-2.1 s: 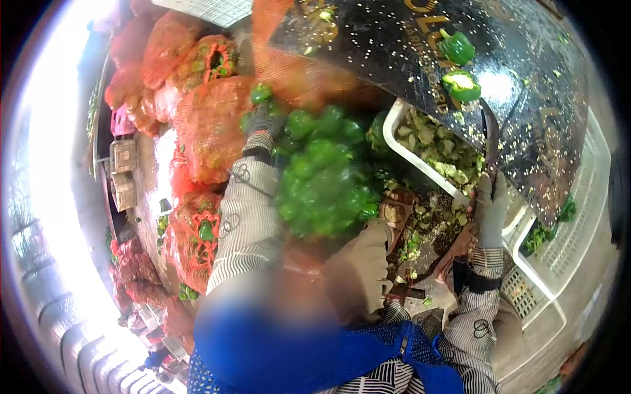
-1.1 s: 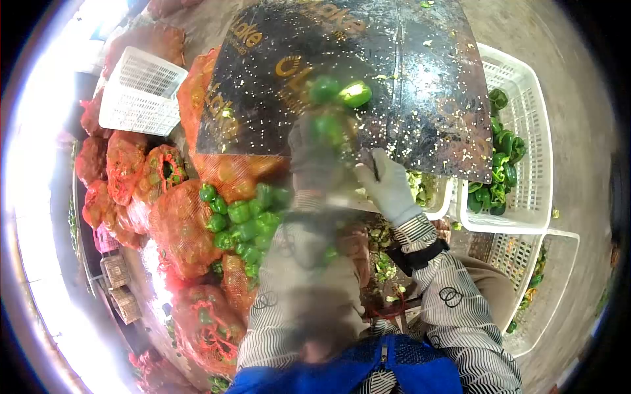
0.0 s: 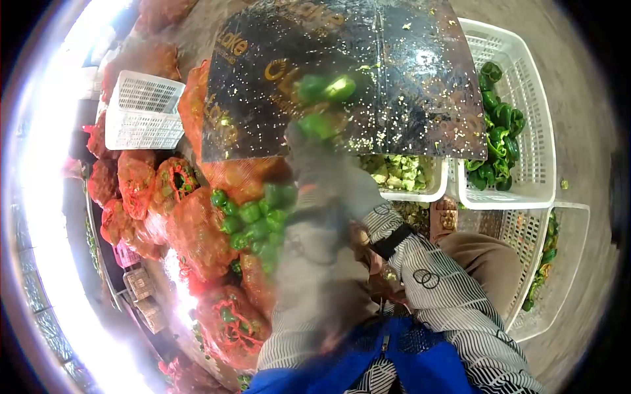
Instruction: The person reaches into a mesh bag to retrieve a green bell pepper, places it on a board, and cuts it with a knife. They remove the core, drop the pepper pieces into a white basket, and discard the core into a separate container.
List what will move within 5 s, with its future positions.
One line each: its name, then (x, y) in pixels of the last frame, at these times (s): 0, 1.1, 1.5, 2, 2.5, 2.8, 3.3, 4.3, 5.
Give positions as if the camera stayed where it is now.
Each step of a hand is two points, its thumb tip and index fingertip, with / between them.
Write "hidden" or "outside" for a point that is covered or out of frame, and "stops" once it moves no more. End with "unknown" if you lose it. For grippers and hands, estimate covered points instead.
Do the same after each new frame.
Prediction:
green bell pepper: (317, 126) (323, 192) (344, 216) (366, 238) (353, 234) (326, 242) hidden hidden hidden
green bell pepper half: hidden (320, 127) (320, 127) (320, 127) (320, 127) (320, 127) (320, 127) (340, 117) (357, 142)
pale pepper core: hidden hidden hidden hidden (369, 222) (393, 203) hidden hidden hidden
left hand: (317, 125)/(294, 130) (294, 174)/(333, 145) (299, 217)/(335, 176) (399, 265)/(362, 200) (373, 256)/(368, 224) (268, 233)/(323, 205) (352, 190)/(360, 179) (362, 120)/(333, 104) (388, 144)/(358, 122)
right hand: (333, 178)/(348, 166) (349, 216)/(333, 182) (363, 239)/(347, 196) (375, 261)/(360, 213) (360, 246)/(356, 206) (397, 210)/(401, 183) (378, 228)/(375, 215) (448, 202)/(444, 187) (445, 194)/(444, 182)

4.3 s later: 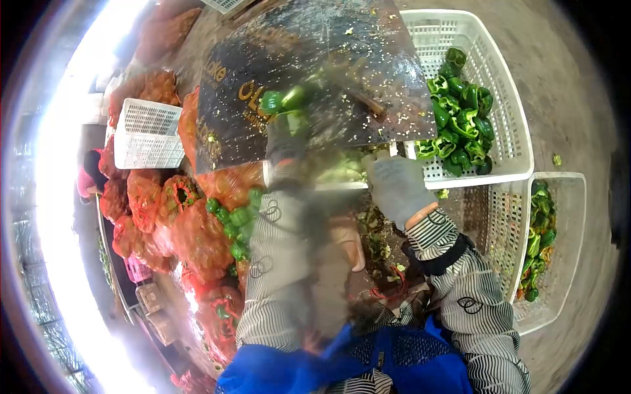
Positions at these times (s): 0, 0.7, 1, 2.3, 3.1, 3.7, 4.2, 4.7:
green bell pepper half: (294, 98) (294, 98) (294, 98) (294, 98) (294, 98) (327, 123) (316, 161) (302, 160)
green bell pepper half: (293, 122) (302, 140) (311, 160) (315, 159) hidden hidden hidden hidden
left hand: (307, 121)/(284, 112) (323, 136)/(299, 123) (313, 171)/(325, 154) (331, 204)/(323, 187) (326, 150)/(313, 128) (328, 134)/(323, 113) (300, 186)/(291, 164) (306, 199)/(307, 194)
right hand: (379, 177)/(374, 164) (372, 169)/(371, 159) (326, 175)/(319, 136) (300, 167)/(299, 144) (424, 91)/(437, 64) (372, 131)/(374, 108) (319, 172)/(303, 139) (308, 175)/(292, 148)

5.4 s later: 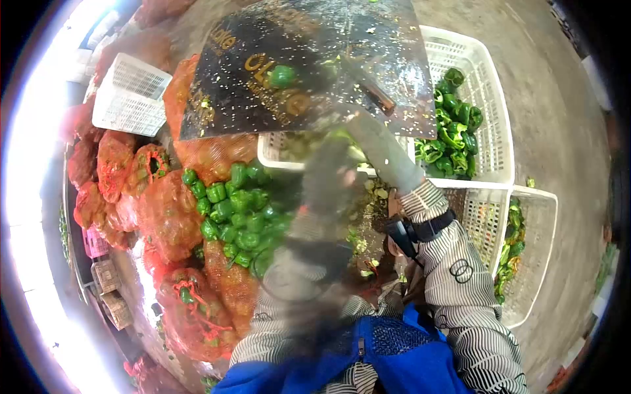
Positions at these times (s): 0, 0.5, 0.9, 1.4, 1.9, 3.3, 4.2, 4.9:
green bell pepper half: (282, 77) (282, 77) (282, 77) (282, 77) (282, 77) (335, 88) (335, 139) (368, 145)
green bell pepper half: (343, 138) (356, 147) (362, 134) (349, 117) (379, 122) hidden hidden hidden
left hand: (347, 158)/(345, 134) (365, 162)/(359, 154) (368, 159)/(352, 138) (359, 130)/(355, 119) (349, 121)/(343, 119) (344, 96)/(329, 74) (347, 145)/(335, 124) (372, 178)/(361, 131)
right hand: (351, 139)/(340, 111) (364, 153)/(349, 122) (359, 157)/(359, 109) (368, 131)/(380, 92) (377, 125)/(379, 97) (398, 113)/(396, 98) (345, 123)/(339, 119) (376, 101)/(345, 125)

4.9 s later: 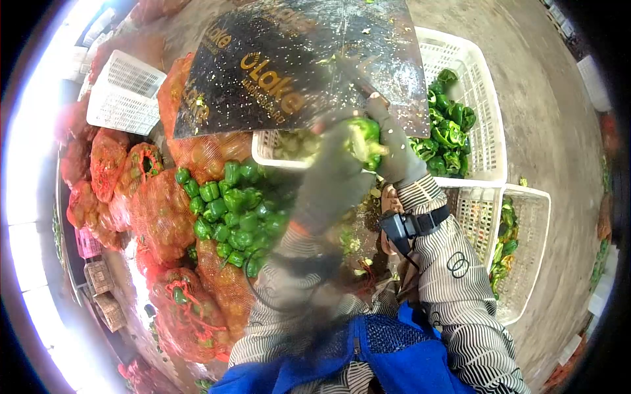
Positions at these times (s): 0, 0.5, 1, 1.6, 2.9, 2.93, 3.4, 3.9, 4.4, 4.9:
green bell pepper half: (364, 141) (357, 156) (347, 167) (320, 145) (295, 124) (292, 121) (308, 124) (308, 157) (292, 151) hidden
left hand: (367, 173)/(357, 126) (368, 175)/(344, 140) (360, 170)/(351, 136) (312, 133)/(332, 122) (292, 125)/(293, 115) (288, 122)/(290, 111) (306, 133)/(294, 110) (282, 128)/(293, 116) (266, 130)/(295, 115) (328, 143)/(313, 119)
right hand: (372, 97)/(342, 121) (350, 146)/(338, 123) (339, 138)/(331, 116) (329, 153)/(317, 118) (328, 125)/(325, 104) (329, 127)/(325, 106) (316, 152)/(310, 118) (311, 168)/(308, 140) (323, 149)/(323, 120) (437, 100)/(444, 85)

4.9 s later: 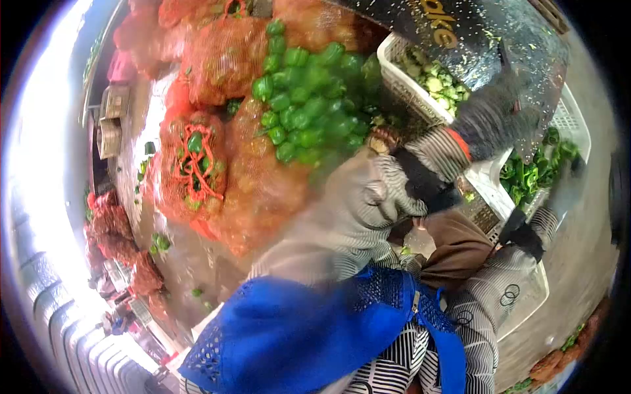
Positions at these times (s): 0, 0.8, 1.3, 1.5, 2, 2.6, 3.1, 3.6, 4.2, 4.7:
knife with wooden handle: (508, 71) (508, 71) (513, 65) (499, 60) (488, 68) (480, 62) (492, 61) (502, 60) (503, 76) (503, 76)
green bell pepper: hidden hidden (431, 34) (480, 33) (477, 32) (477, 36) (449, 30) (439, 6) (494, 75) (486, 107)
left hand: (510, 103)/(503, 73) (326, 136)/(322, 117) (433, 50)/(422, 10) (488, 54)/(475, 15) (483, 49)/(470, 8) (477, 53)/(469, 22) (443, 14)/(425, 7) outside (504, 90)/(507, 63) (488, 135)/(506, 119)
right hand: (564, 151)/(573, 146) (522, 119)/(530, 108) (515, 82)/(520, 78) (505, 78)/(511, 75) (491, 79)/(500, 70) (489, 83)/(495, 73) (466, 97)/(471, 95) (508, 83)/(517, 68) (485, 104)/(493, 77) (479, 137)/(479, 103)

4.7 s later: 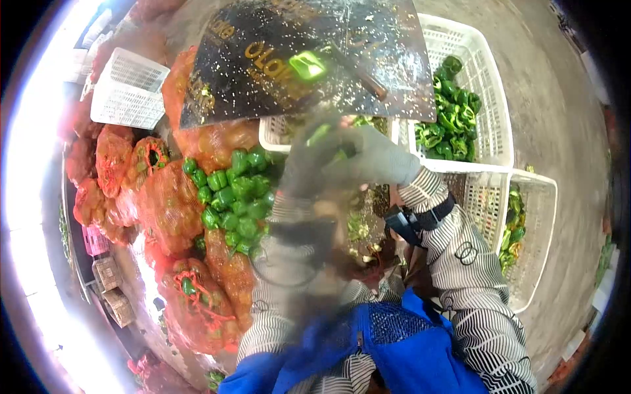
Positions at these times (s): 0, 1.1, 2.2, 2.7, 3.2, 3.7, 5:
green bell pepper: (327, 141) (300, 138) (307, 142) (279, 132) hidden hidden hidden
green bell pepper half: (308, 66) (308, 66) (308, 66) (308, 66) (308, 66) (311, 62) (400, 114)
left hand: (350, 156)/(351, 132) (305, 124)/(306, 114) (328, 121)/(324, 112) (245, 114)/(271, 94) (307, 85)/(300, 78) (331, 72)/(317, 64) (390, 132)/(387, 117)
right hand: (332, 173)/(323, 141) (308, 164)/(308, 125) (358, 111)/(320, 114) (325, 125)/(327, 106) (343, 137)/(341, 127) (390, 129)/(396, 118) (405, 87)/(397, 71)

